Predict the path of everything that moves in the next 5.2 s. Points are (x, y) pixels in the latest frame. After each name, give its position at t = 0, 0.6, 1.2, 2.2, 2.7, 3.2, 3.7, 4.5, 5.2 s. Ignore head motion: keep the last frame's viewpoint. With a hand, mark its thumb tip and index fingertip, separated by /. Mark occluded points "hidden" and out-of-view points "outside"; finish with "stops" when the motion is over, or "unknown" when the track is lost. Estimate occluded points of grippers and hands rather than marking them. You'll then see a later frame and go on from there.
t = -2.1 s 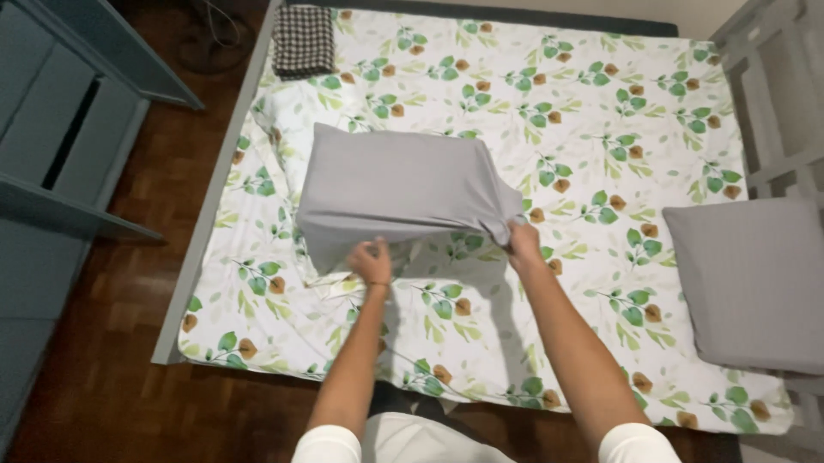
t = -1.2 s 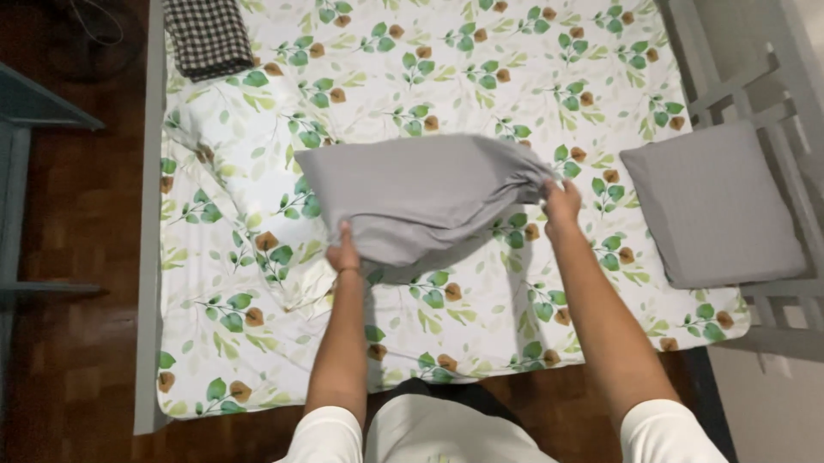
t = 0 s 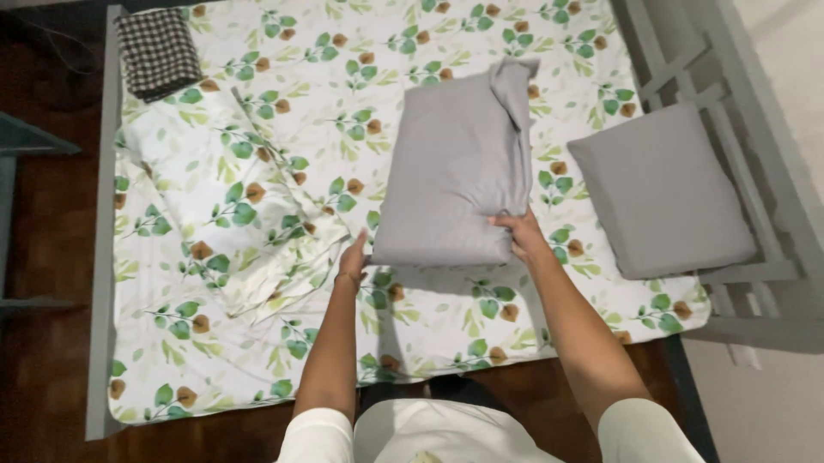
gray striped pillow: (457, 174) (471, 189) (453, 217) (447, 209) (443, 202) (437, 202) (436, 211) stops
left hand: (366, 228)/(359, 243) (406, 194)/(392, 193) (358, 140)/(346, 136) (428, 284)/(419, 298) (418, 296)/(409, 292) (409, 276)/(401, 283) (415, 288)/(407, 298) (409, 285)/(398, 291) (418, 277)/(405, 282)
right hand: (486, 225)/(508, 193) (516, 186)/(538, 177) (531, 132)/(531, 138) (495, 257)/(497, 248) (511, 283)/(516, 279) (493, 260)/(495, 261) (494, 252)/(493, 250) (472, 250)/(485, 244) (469, 248)/(487, 244)

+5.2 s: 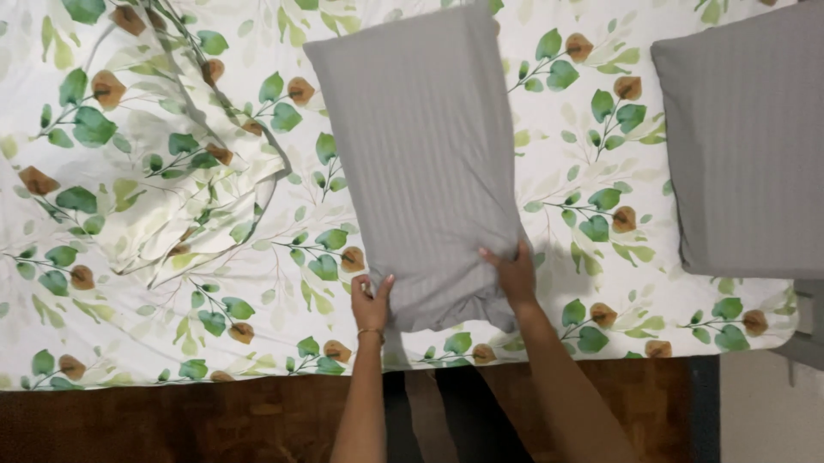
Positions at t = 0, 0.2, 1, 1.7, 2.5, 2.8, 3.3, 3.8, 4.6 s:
gray striped pillow: (422, 167) (434, 165) (433, 167) (424, 164) (416, 174) (411, 166) (404, 148) (402, 156) (413, 154)
left hand: (391, 277)/(372, 280) (381, 274)/(371, 275) (379, 279)/(378, 290) (400, 261)/(365, 253) (411, 216)/(404, 203) (429, 161)/(427, 146) (470, 152)/(466, 142) (480, 140)/(480, 142) (472, 156)/(472, 157)
right hand: (475, 250)/(505, 236) (479, 256)/(520, 234) (512, 248)/(513, 253) (488, 221)/(512, 199) (484, 158)/(486, 154) (480, 79)/(481, 81) (460, 72)/(464, 69) (446, 74)/(449, 69) (471, 49)/(481, 43)

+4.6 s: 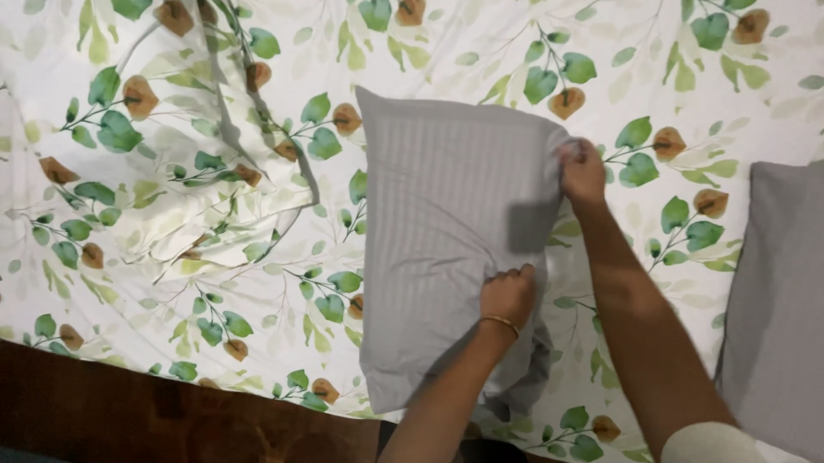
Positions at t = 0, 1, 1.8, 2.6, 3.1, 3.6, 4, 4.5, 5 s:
gray striped pillow: (457, 247) (468, 237) (478, 198) (473, 204) (481, 200) (479, 202) (480, 209) (478, 201) (516, 193)
left hand: (523, 280)/(522, 280) (401, 307)/(360, 270) (376, 336)/(371, 337) (382, 304)/(363, 299) (381, 305)/(380, 306) (382, 313)/(375, 315) (381, 295)/(379, 301) (384, 279)/(364, 282) (393, 268)/(369, 264)
right hand: (558, 148)/(572, 141) (511, 274)/(555, 235) (535, 340)/(535, 335) (518, 316)/(543, 313) (526, 335)/(532, 327) (540, 353)/(541, 360) (506, 349)/(523, 315) (506, 318)/(540, 302) (580, 313)/(634, 297)

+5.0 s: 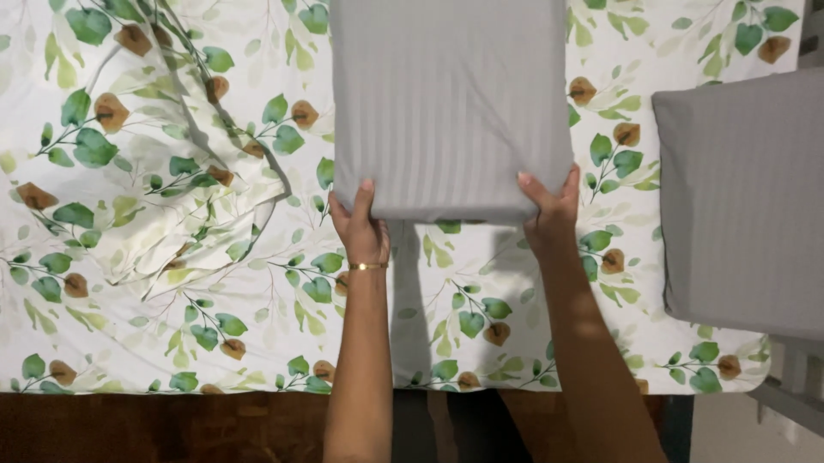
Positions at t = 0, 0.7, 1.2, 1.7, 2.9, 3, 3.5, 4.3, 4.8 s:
gray striped pillow: (451, 90) (447, 168) (452, 160) (447, 167) (420, 152) (420, 162) (412, 154) (386, 143) (384, 139)
left hand: (370, 179)/(349, 182) (393, 268)/(370, 263) (400, 248)/(378, 256) (381, 250)/(367, 256) (400, 264)/(430, 253) (388, 280)/(425, 278) (360, 266)/(372, 272) (360, 216)/(376, 217) (344, 193)/(375, 201)
right hand: (515, 171)/(551, 154) (486, 263)/(524, 242) (485, 235)/(518, 222) (490, 233)/(495, 231) (491, 101)/(496, 107) (488, 112)/(500, 111) (528, 129)/(523, 131) (487, 115)/(487, 125) (434, 132)/(441, 148)

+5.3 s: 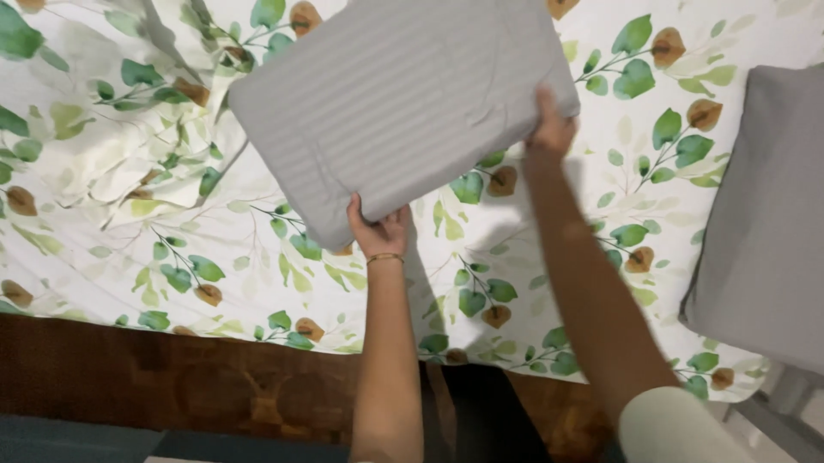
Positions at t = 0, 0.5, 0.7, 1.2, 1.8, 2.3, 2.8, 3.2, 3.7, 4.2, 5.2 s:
gray striped pillow: (406, 105) (406, 112) (407, 108) (417, 101) (445, 128) (458, 123) (475, 134) (491, 138) (525, 185) (605, 212) outside
left hand: (347, 194)/(368, 196) (323, 224)/(341, 207) (325, 224)/(351, 220) (351, 204)/(333, 207) (402, 250)/(399, 249) (368, 219)/(337, 203) (399, 253)/(371, 237) (432, 253)/(393, 242) (484, 300)/(459, 289) (564, 325)/(533, 311) outside/(791, 127)
right hand: (534, 108)/(534, 97) (562, 86)/(557, 89) (585, 102)/(562, 97) (429, 149)/(467, 153) (484, 174)/(503, 177) (460, 244)/(484, 220) (501, 253)/(543, 247) (500, 273)/(536, 253) (582, 310)/(590, 284) (668, 332)/(669, 298) outside

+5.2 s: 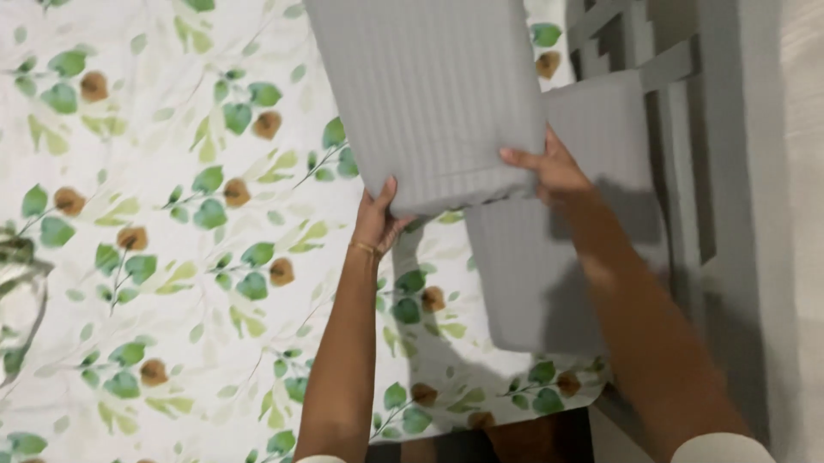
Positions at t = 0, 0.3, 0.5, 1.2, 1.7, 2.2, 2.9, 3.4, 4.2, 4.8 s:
gray striped pillow: (431, 77) (489, 23) (498, 5) (493, 9) (495, 12) (483, 9) (529, 20) stops
gray striped pillow: (569, 225) (569, 225) (569, 225) (569, 225) (569, 225) (569, 225) (569, 225) (569, 225) (547, 197) (562, 220)
left hand: (390, 175)/(380, 170) (425, 94)/(420, 98) (435, 65)/(441, 73) (434, 52)/(448, 67) (441, 57)/(434, 76) (431, 55)/(417, 64) (487, 129)/(480, 118) (528, 250)/(519, 231) (504, 293)/(468, 277) (531, 341)/(508, 301)
right hand: (494, 152)/(520, 113) (542, 76)/(564, 49) (555, 44)/(570, 20) (543, 33)/(567, 8) (540, 30)/(585, 7) (542, 14)/outside (489, 144)/(491, 120) (528, 258)/(527, 241) (583, 280)/(634, 264) (598, 330)/(601, 309)

